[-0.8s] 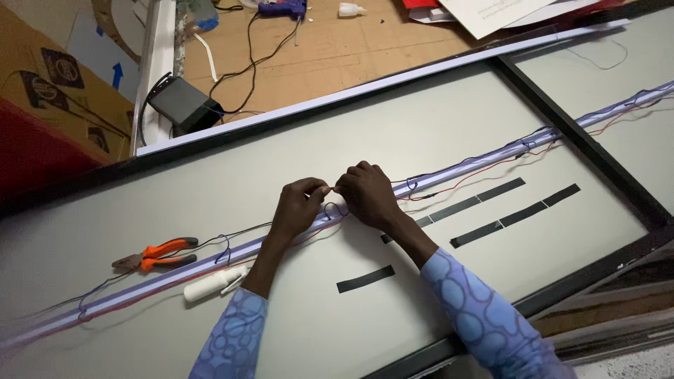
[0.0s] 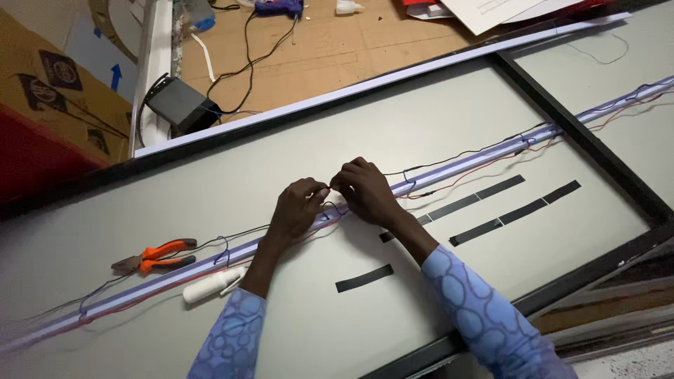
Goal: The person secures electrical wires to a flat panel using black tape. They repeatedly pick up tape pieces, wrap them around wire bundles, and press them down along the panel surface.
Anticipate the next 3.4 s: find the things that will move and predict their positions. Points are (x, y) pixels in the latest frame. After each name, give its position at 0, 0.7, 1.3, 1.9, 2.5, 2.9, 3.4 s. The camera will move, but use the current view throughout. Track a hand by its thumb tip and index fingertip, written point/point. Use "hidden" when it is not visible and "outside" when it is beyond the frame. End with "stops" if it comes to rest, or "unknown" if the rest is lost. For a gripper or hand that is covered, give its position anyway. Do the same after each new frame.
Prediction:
black tape strip: (364, 278) (364, 278) (364, 278) (355, 253) (344, 224) (351, 232) (358, 231)
thin black wire: (329, 188) (349, 206) stops
left hand: (327, 191)/(327, 193) (336, 198)/(323, 207) (373, 255)/(377, 251) (390, 268)/(387, 267) (346, 222)/(345, 220) (344, 217)/(344, 212) (335, 211)/(335, 188)
right hand: (334, 186)/(337, 189) (371, 208)/(369, 207) (386, 243)/(382, 237) (388, 236)/(379, 222) (351, 208)/(346, 221) (356, 200)/(345, 202) (352, 208)/(348, 208)

